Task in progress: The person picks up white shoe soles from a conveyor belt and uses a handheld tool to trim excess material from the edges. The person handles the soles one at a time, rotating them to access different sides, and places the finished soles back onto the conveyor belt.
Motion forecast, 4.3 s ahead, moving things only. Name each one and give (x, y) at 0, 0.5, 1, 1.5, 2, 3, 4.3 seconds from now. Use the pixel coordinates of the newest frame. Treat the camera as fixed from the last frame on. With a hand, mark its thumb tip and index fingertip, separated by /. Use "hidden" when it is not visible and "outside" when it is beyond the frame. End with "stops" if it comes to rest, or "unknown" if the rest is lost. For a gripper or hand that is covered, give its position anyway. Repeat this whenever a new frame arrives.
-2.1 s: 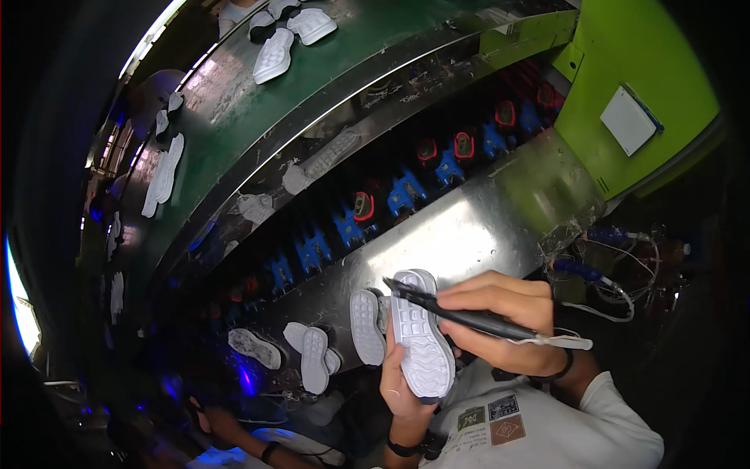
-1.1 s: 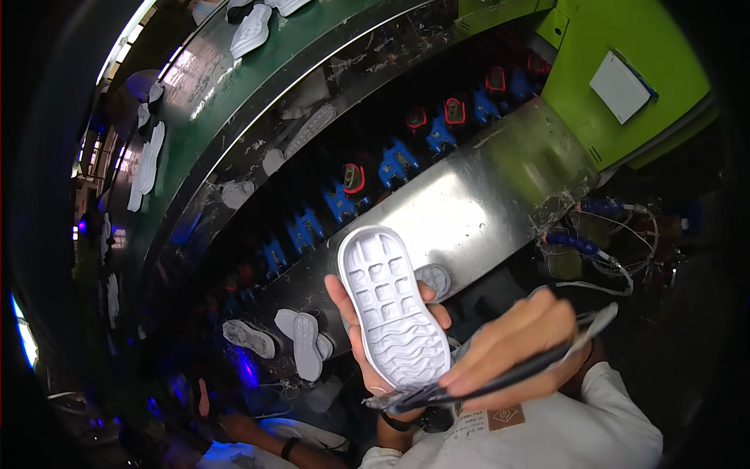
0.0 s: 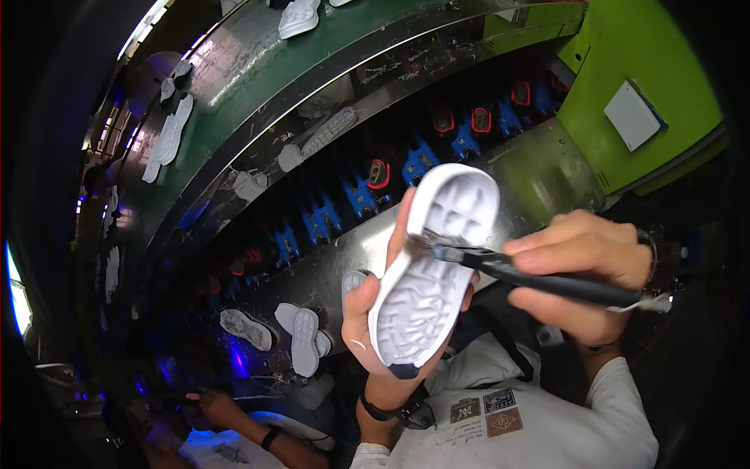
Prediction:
black handheld brush tool with hose: (533, 278) (578, 358) (559, 274) (582, 247) (405, 398) (470, 350) (405, 442)
white shoe sole: (434, 270) (503, 41) outside outside hidden hidden hidden
white shoe sole: outside outside outside (444, 249) (368, 336) (361, 326) (373, 341)
left hand: (362, 286)/(411, 194) (393, 40)/(417, 9) (391, 3)/outside (465, 264)/(450, 253) (347, 368)/(377, 338) (309, 327)/(348, 304) (288, 357)/(355, 296)
right hand: (499, 327)/(501, 303) (532, 373)/(526, 347) (550, 285)/(545, 272) (581, 267)/(585, 245) (397, 391)/(379, 376) (453, 371)/(446, 351) (394, 443)/(370, 425)

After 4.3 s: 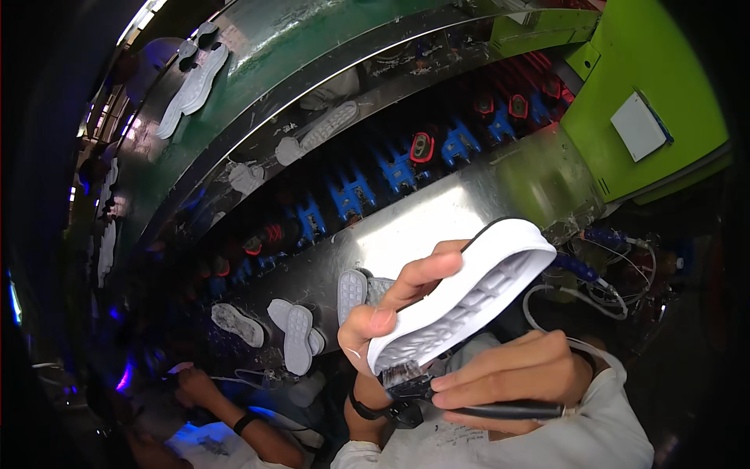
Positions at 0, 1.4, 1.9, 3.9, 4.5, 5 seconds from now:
black handheld brush tool with hose: (486, 406) (550, 298) (411, 399) (452, 435) (397, 430) (488, 367)
white shoe sole: (461, 299) outside stops
white shoe sole: hidden (415, 297) (382, 352) (399, 332) (382, 329) (415, 221)
left hand: (361, 325)/(448, 251) (442, 315)/(433, 284) (364, 382)/(386, 358) (335, 330)/(376, 288) (300, 348)/(335, 298) (300, 225)/(391, 129)
right hand: (470, 410)/(453, 392) (540, 318)/(541, 292) (406, 398)/(389, 384) (439, 434)/(424, 426) (385, 439)/(364, 422) (449, 364)/(440, 352)

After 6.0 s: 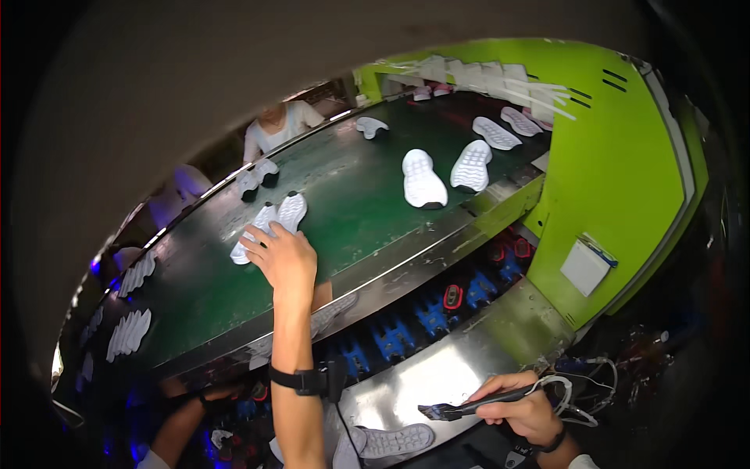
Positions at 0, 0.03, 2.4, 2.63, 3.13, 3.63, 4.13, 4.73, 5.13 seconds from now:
black handheld brush tool with hose: (483, 403) (486, 403) (480, 413) (500, 400) (441, 445) outside outside (402, 465) outside
white shoe sole: (289, 213) (289, 213) (289, 213) (317, 217) (372, 464) outside (420, 453) (369, 459) outside
left hand: (311, 232)/(282, 219) (310, 230)/(280, 216) (358, 213)/(305, 200) (329, 238)/(312, 236) outside/(394, 458) outside (391, 453)/(425, 446) outside/(371, 452) outside/(367, 464)
right hand: (484, 412)/(476, 399) (482, 411)/(474, 398) (502, 414)/(489, 402) (503, 401)/(500, 391) (433, 457)/(429, 444) outside outside outside/(389, 460) outside

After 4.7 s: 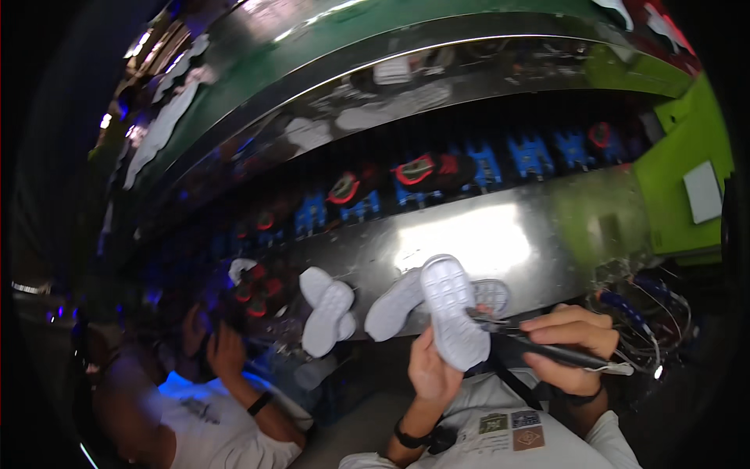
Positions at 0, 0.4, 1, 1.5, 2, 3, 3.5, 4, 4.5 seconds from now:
black handheld brush tool with hose: (545, 346) (524, 360) (517, 406) (498, 426) (580, 299) (611, 299) (503, 357) (425, 388) (451, 423)
white shoe sole: (454, 312) (455, 338) (489, 345) (507, 361) (497, 291) hidden hidden hidden hidden
white shoe sole: outside outside outside outside outside outside (426, 339) (393, 330) (454, 358)
left hand: (424, 326)/(458, 301) (407, 354)/(457, 321) (456, 319)/(515, 287) (410, 356)/(490, 343) (433, 277)/(475, 229) (490, 15)/outside (414, 353)/(445, 340) (373, 357)/(413, 336) (425, 333)/(464, 337)
right hand: (526, 358)/(533, 333) (495, 372)/(495, 346) (502, 420)/(501, 405) (477, 439)/(475, 421) (556, 303)/(570, 279) (612, 309)/(615, 285) (489, 365)/(497, 344) (418, 393)/(412, 381) (450, 433)/(435, 423)

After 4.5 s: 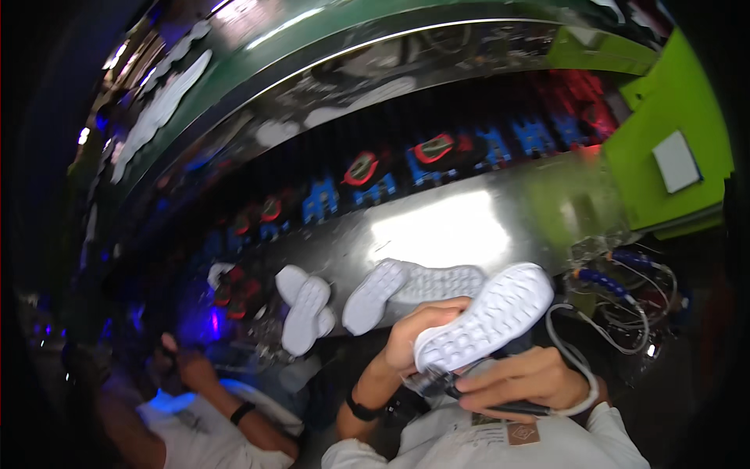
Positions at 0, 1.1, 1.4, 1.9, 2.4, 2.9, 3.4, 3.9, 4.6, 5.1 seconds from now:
black handheld brush tool with hose: (486, 399) (508, 349) (547, 368) (498, 393) (494, 328) (538, 313) (535, 298) (488, 335) (494, 399) (516, 356)
white shoe sole: (484, 318) (441, 309) (467, 314) (471, 336) (411, 287) outside stops
white shoe sole: (179, 87) (179, 87) (179, 87) (179, 87) (179, 87) (179, 87) (225, 103) (426, 339) (466, 302) (401, 303)
left hand: (444, 303)/(484, 306) (368, 325)/(402, 266) (387, 300)/(451, 252) (361, 359)/(439, 302) (352, 276)/(411, 230) outside (258, 130)/(195, 124) (401, 360)/(430, 335) (411, 326)/(469, 300) (353, 309)/(411, 285)
right hand: (486, 411)/(470, 400) (491, 369)/(489, 344) (533, 382)/(535, 363) (482, 411)/(477, 386) (470, 341)/(459, 319) (535, 329)/(532, 300) (547, 313)/(548, 281) (473, 342)/(475, 322) (483, 410)/(481, 397) (507, 375)/(511, 346)

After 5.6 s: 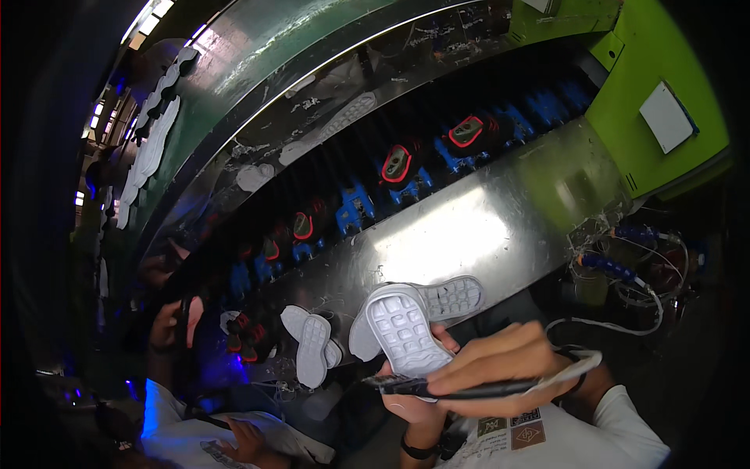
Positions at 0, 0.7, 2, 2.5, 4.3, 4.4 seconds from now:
black handheld brush tool with hose: (463, 388) (516, 406) (504, 377) (498, 312) (467, 410) (459, 419)
white shoe sole: (407, 340) (470, 344) (336, 1) outside hidden hidden
white shoe sole: (159, 137) (159, 137) (159, 137) (151, 156) (421, 351) (421, 352)
left hand: (374, 370)/(409, 321) (410, 344)/(465, 288) (233, 30)/(258, 20) (162, 170)/(138, 183) (367, 373)/(431, 335) (373, 371)/(435, 329)
right hand: (454, 405)/(438, 387) (515, 415)/(500, 403) (496, 393)/(502, 369) (502, 326)/(500, 301) (441, 451)/(425, 441) (441, 447)/(425, 437)

